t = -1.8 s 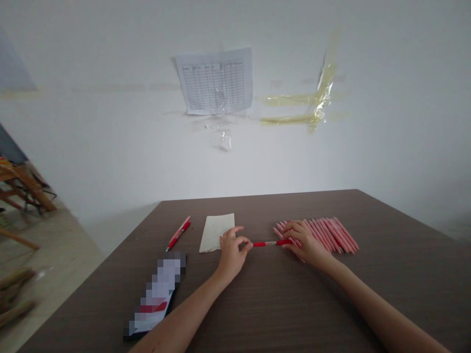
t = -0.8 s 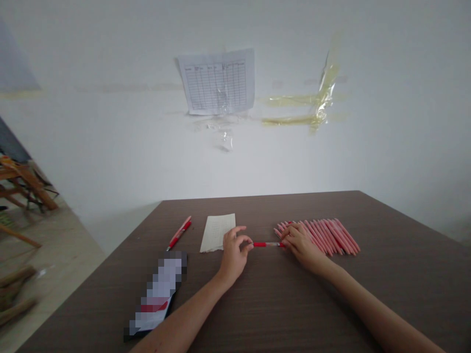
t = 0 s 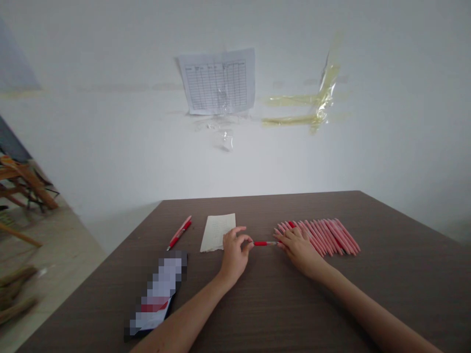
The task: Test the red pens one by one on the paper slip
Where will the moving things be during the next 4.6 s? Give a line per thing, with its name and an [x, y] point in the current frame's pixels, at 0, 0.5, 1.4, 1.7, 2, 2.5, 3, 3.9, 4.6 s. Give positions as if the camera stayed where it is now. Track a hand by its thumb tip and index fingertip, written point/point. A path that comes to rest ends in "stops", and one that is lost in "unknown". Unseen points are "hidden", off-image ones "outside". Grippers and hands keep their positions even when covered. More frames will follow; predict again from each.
right hand: [280, 243]/[273, 236] [286, 240]/[277, 236] [281, 242]/[277, 242] [279, 244]/[277, 243] [281, 243]/[278, 242] [279, 244]/[279, 241] [280, 242]/[280, 247] [280, 242]/[277, 243] [278, 245]/[277, 239]

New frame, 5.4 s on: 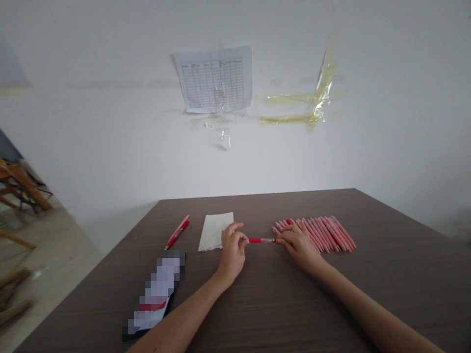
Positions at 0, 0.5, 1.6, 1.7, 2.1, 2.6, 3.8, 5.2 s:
red pen: [266, 240] [270, 237] [301, 235] [300, 235] [300, 234] [301, 234] [301, 233] [288, 238]
cream paper slip: [216, 231] [216, 231] [216, 231] [216, 231] [216, 231] [226, 232] [252, 238] [265, 245]
left hand: [245, 239]/[247, 242] [248, 240]/[249, 240] [247, 246]/[249, 244] [246, 246]/[249, 245] [246, 245]/[249, 244] [252, 248]/[256, 245] [245, 250]/[249, 241] [260, 265]/[262, 249]
right hand: [277, 239]/[277, 243] [278, 236]/[277, 232] [308, 217]/[309, 225] [309, 218]/[312, 226] [310, 216]/[311, 226] [310, 216]/[311, 225] [308, 215]/[308, 219] [280, 239]/[279, 236]

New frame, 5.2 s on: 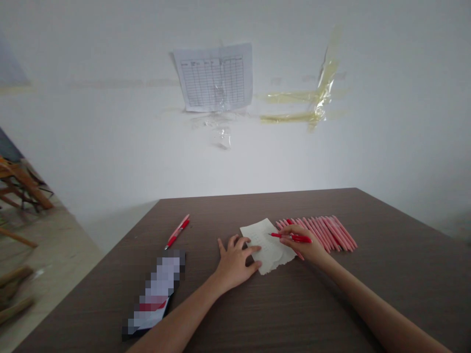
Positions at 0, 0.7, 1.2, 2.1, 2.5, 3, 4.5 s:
red pen: [289, 237] [284, 241] [282, 243] [285, 239] [286, 237] [302, 225] [305, 228]
right hand: [280, 239]/[280, 236] [276, 244]/[275, 246] [274, 246]/[273, 248] [277, 241]/[276, 246] [277, 239]/[277, 244] [295, 223]/[294, 222] [316, 209]/[306, 217]

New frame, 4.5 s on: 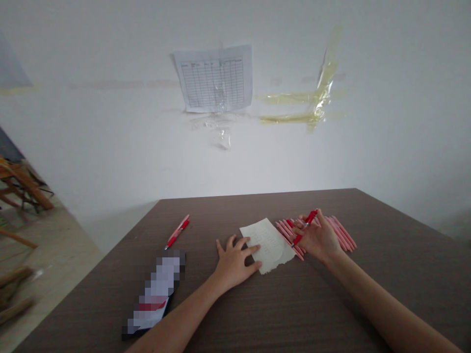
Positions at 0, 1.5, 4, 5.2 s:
red pen: [304, 228] [281, 237] stops
cream paper slip: [266, 245] [238, 238] stops
red pen: [177, 234] [177, 234] [190, 225] [263, 244]
left hand: [261, 265]/[261, 248] [232, 254]/[232, 240] [194, 225]/[184, 236] [248, 246]/[249, 248]
right hand: [315, 210]/[305, 217] [279, 236]/[278, 235] [280, 238]/[279, 233] [275, 245]/[273, 242]

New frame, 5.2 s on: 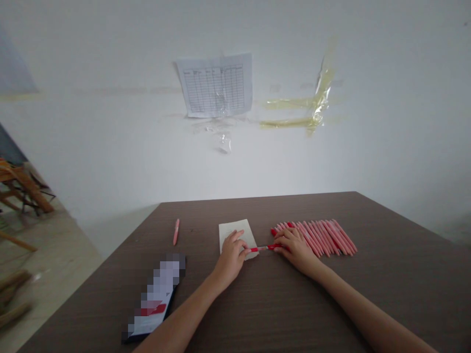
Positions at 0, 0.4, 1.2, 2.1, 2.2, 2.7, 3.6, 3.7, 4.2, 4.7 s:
red pen: [263, 248] [265, 245] [265, 243] [266, 243] [266, 243] [265, 243] [266, 242] [267, 242] [272, 238] [275, 234]
left hand: [248, 250]/[249, 251] [248, 249]/[250, 248] [246, 243]/[248, 250] [248, 246]/[248, 241] [247, 246]/[248, 244] [245, 243]/[246, 248] [245, 241]/[247, 244] [246, 241]/[246, 244] [247, 245]/[247, 245] [247, 258]/[252, 260]
right hand: [275, 248]/[273, 246] [278, 245]/[276, 244] [277, 243]/[276, 241] [279, 243]/[277, 240] [279, 243]/[277, 240] [278, 243]/[277, 240] [279, 242]/[277, 239] [279, 242]/[277, 239] [283, 237]/[282, 236] [286, 234]/[285, 232]

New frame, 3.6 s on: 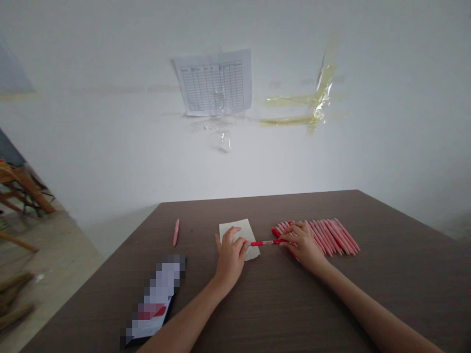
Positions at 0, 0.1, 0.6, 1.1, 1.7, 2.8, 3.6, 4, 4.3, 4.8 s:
cream paper slip: [238, 240] [238, 240] [238, 240] [237, 240] [236, 237] [229, 233] stops
red pen: [268, 242] [268, 242] [273, 239] [277, 234] [278, 233] [273, 244] [279, 236] [279, 235] [279, 236] [276, 241]
left hand: [246, 242]/[248, 245] [247, 242]/[247, 245] [248, 246]/[248, 246] [248, 259]/[253, 262] [250, 262]/[253, 260] [250, 253]/[251, 251] [246, 252]/[247, 253] [247, 254]/[247, 254] [247, 254]/[247, 254] [249, 250]/[249, 245]
right hand: [281, 242]/[279, 240] [281, 242]/[279, 239] [284, 237]/[283, 236] [288, 234]/[287, 232] [289, 233]/[288, 232] [284, 241]/[282, 239] [291, 234]/[288, 232] [291, 234]/[288, 233] [290, 234]/[288, 233] [289, 238]/[285, 236]

